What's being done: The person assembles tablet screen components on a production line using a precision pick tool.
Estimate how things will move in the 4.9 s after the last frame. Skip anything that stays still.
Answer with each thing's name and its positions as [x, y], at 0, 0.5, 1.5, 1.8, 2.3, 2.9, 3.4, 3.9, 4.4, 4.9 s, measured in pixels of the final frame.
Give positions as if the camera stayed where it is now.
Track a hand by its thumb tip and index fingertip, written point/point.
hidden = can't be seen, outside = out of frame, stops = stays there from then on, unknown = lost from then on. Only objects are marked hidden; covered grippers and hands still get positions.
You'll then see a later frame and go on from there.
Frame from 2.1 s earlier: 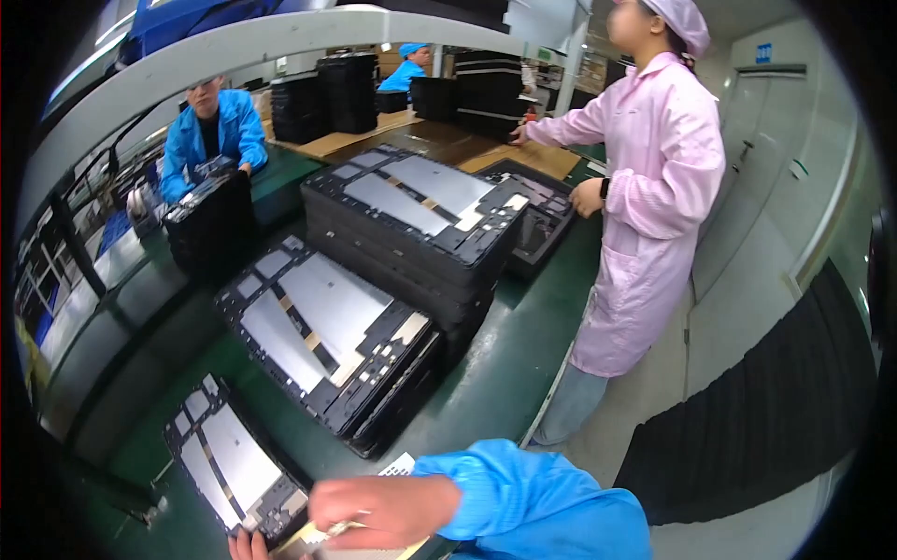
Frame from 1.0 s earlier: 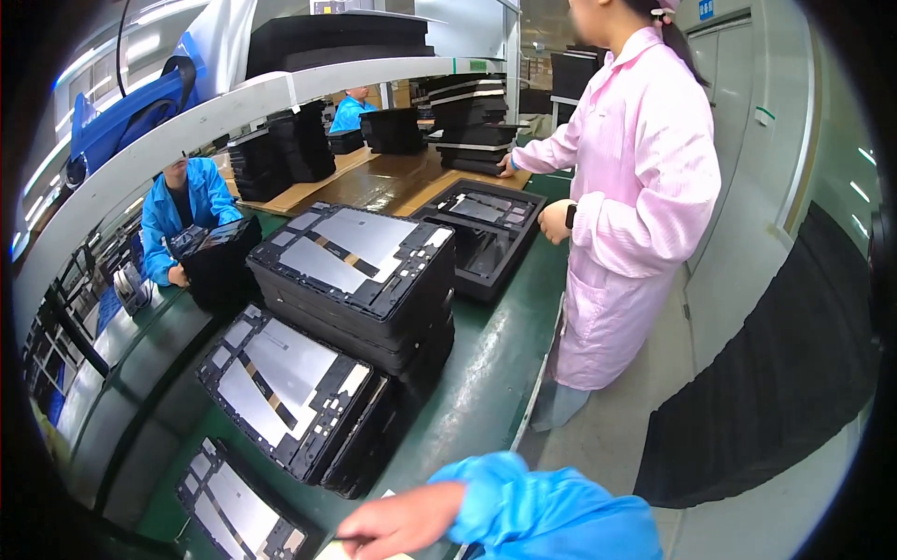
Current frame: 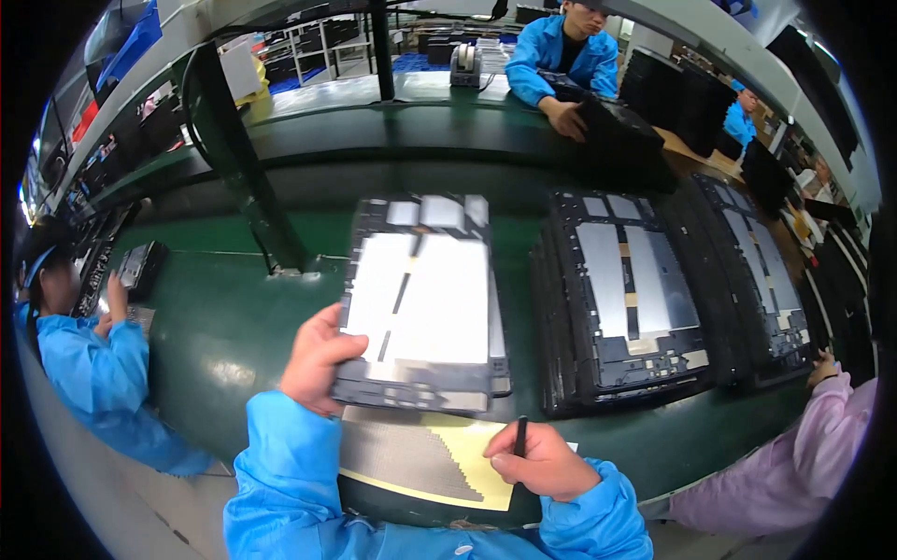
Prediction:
black tweezers: [520, 442] [527, 407] [528, 414] [516, 416] [517, 425] [517, 433] [513, 433] [557, 438] [606, 464] [605, 462]
tablet screen assemblies: [419, 301] [331, 336] [363, 318] [366, 317] [362, 323] [368, 321] [363, 320] [354, 323] stops
left hand: [368, 342]/[372, 303] [294, 367]/[297, 340] [320, 334]/[317, 317] [319, 331]/[316, 317] [321, 331]/[323, 321] [323, 331]/[323, 321] [304, 328]/[288, 309] [418, 479]/[422, 458] [424, 483]/[427, 459] [526, 505]/[547, 475]
right hand: [491, 459]/[486, 456] [499, 423]/[505, 384] [506, 431]/[510, 393] [500, 427]/[495, 424] [505, 431]/[495, 433] [505, 431]/[507, 425] [490, 441]/[501, 430] [534, 445]/[546, 432] [583, 469]/[591, 460] [579, 468]/[590, 460]

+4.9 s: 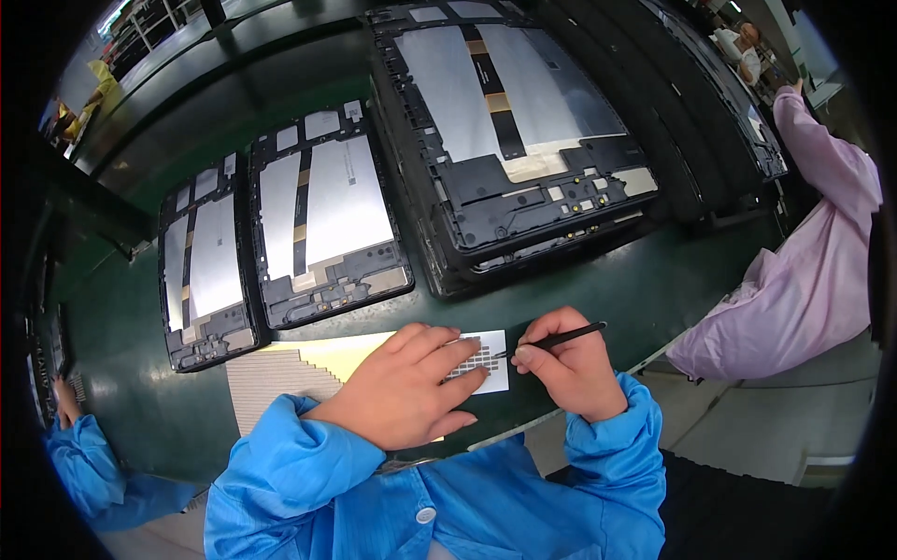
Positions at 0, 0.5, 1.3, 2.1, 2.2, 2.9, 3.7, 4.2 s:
black tweezers: [551, 340] [563, 337] [578, 336] [255, 328] [253, 328] [250, 318] [375, 286] [372, 297]
tablet screen assemblies: [207, 260] [207, 260] [207, 260] [207, 260] [207, 260] [207, 260] [188, 276] [122, 346]
left hand: [470, 417]/[481, 373] [468, 416]/[481, 373] [462, 422]/[474, 380] [233, 373]/[216, 357] [233, 373]/[217, 357] [242, 383]/[228, 360] [189, 306]/[194, 294] [133, 379]/[140, 362]
right hand: [521, 353]/[531, 342] [530, 347]/[538, 336] [545, 338]/[560, 330] [239, 348]/[240, 336] [236, 350]/[238, 338] [236, 351]/[233, 331] [351, 283]/[338, 269] [341, 295]/[328, 273]

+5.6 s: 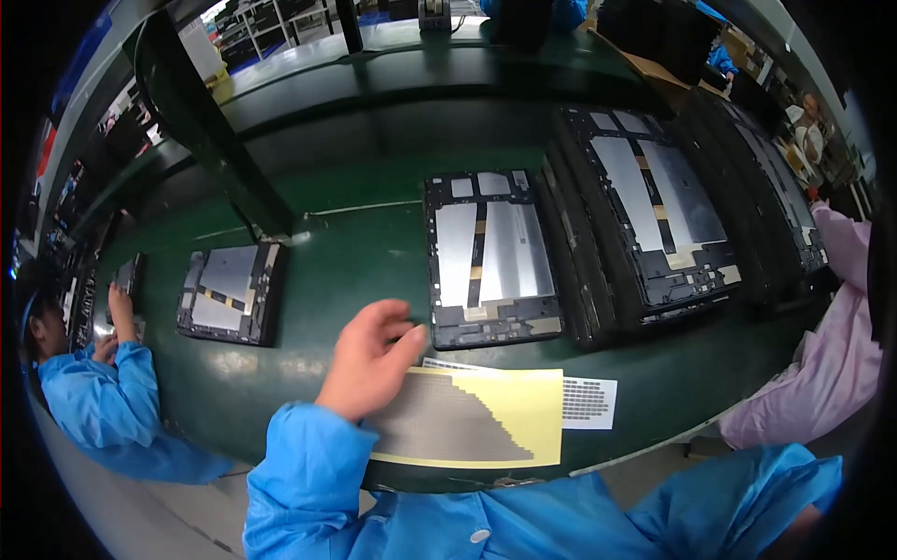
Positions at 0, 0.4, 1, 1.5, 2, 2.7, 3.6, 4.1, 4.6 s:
black tweezers: hidden hidden [578, 399] [520, 390] [555, 424] [598, 378] [607, 377] [458, 333] [454, 345]
tablet screen assemblies: [491, 258] [497, 255] [502, 249] [386, 256] [405, 257] [398, 261] stops
yellow sheet of adhesive strips: [465, 416] [465, 416] [465, 416] [436, 405] [404, 403] stops
left hand: [421, 327]/[408, 307] [469, 314]/[443, 293] [478, 281]/[451, 254] [345, 295]/[335, 267] [359, 296]/[329, 265] [530, 437]/[540, 395] [516, 434]/[518, 402] [392, 377]/[383, 344] [396, 385]/[394, 359]

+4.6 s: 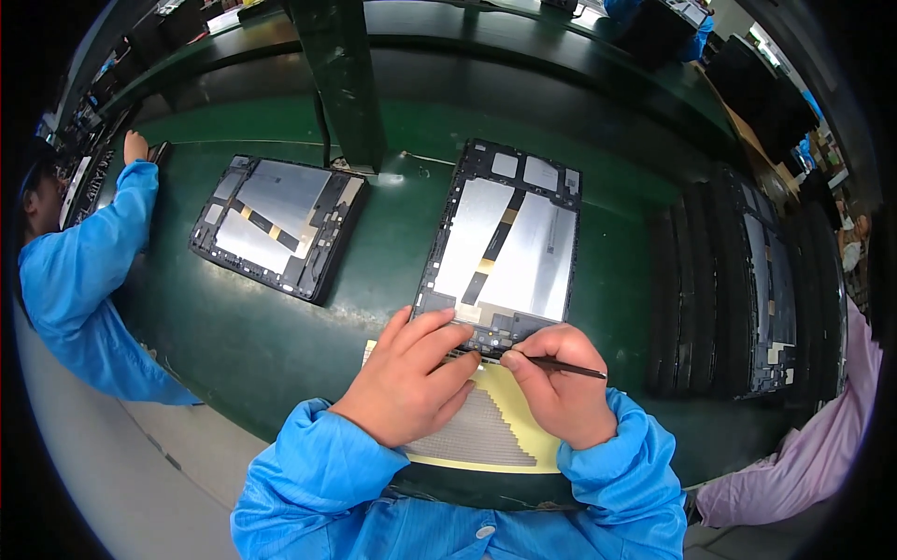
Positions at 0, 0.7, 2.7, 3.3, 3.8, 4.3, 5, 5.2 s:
black tweezers: [549, 364] [568, 398] [541, 336] [580, 369] [548, 394] [585, 354] [567, 364] [564, 360]
right hand: [506, 364]/[520, 356] [530, 408]/[544, 395] [499, 342]/[513, 333] [530, 371]/[544, 361] [510, 401]/[520, 388] [545, 354]/[557, 348] [522, 365]/[533, 356] [527, 362]/[539, 352]

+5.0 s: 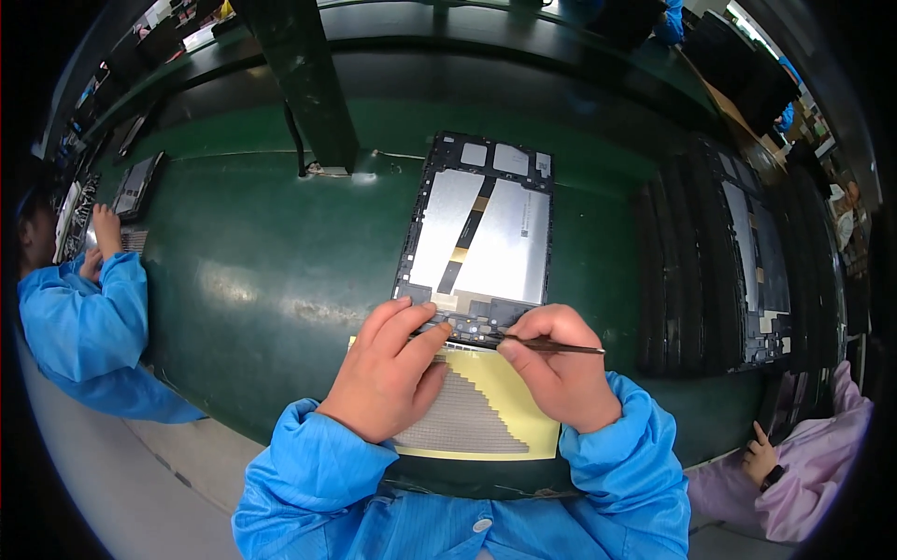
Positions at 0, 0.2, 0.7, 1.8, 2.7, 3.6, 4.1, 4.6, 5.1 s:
black tweezers: [549, 346] [546, 342] [590, 301] [556, 305] [750, 397] [733, 379] [725, 381] [735, 390] [748, 397]
tablet screen assemblies: [479, 235] [479, 235] [485, 241] [222, 227] [240, 225] stops
tablet screen assemblies: [751, 252] [751, 252] [751, 252] [751, 252] [761, 262] [747, 250] [745, 254] [755, 257] [767, 265]
right hand: [504, 350]/[515, 340] [509, 347]/[521, 336] [570, 289]/[576, 286] [522, 307]/[533, 302] [749, 370]/[764, 370] [717, 355]/[739, 360] [701, 352]/[731, 361] [707, 357]/[743, 368] [724, 363]/[760, 373]

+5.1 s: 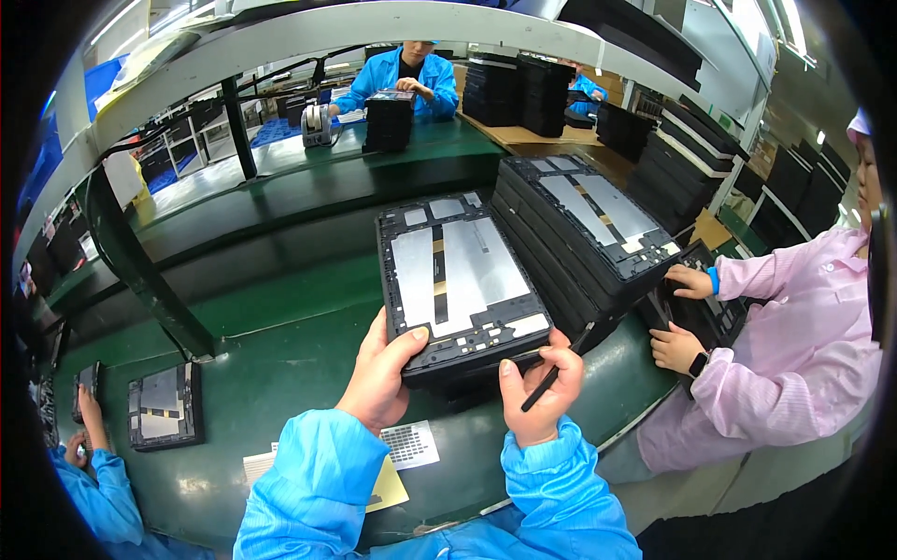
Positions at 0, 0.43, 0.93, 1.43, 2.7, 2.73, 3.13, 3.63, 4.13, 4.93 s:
black tweezers: [552, 375] [453, 410] [407, 406] [401, 405] [409, 414] [411, 414] [407, 417] [372, 444] [370, 447] [361, 441]
tablet screen assemblies: [457, 277] [337, 305] [308, 343] [218, 368] [274, 374] stops
stack of tablet screen assemblies: hidden hidden hidden [320, 352] [349, 339] stops
left hand: [426, 331]/[423, 299] [284, 376]/[293, 336] [282, 397]/[277, 366] [193, 432]/[182, 388] [240, 406]/[237, 392] [244, 407]/[241, 397] [252, 408]/[237, 396] [251, 408]/[235, 391] [235, 405]/[221, 391] [250, 411]/[235, 396]
right hand: [504, 366]/[543, 351] [401, 416]/[428, 395] [380, 421]/[386, 401] [377, 420]/[381, 404] [391, 430]/[391, 416] [393, 430]/[392, 416] [405, 441]/[383, 429] [356, 455]/[359, 454] [350, 463]/[356, 451] [342, 457]/[348, 447]

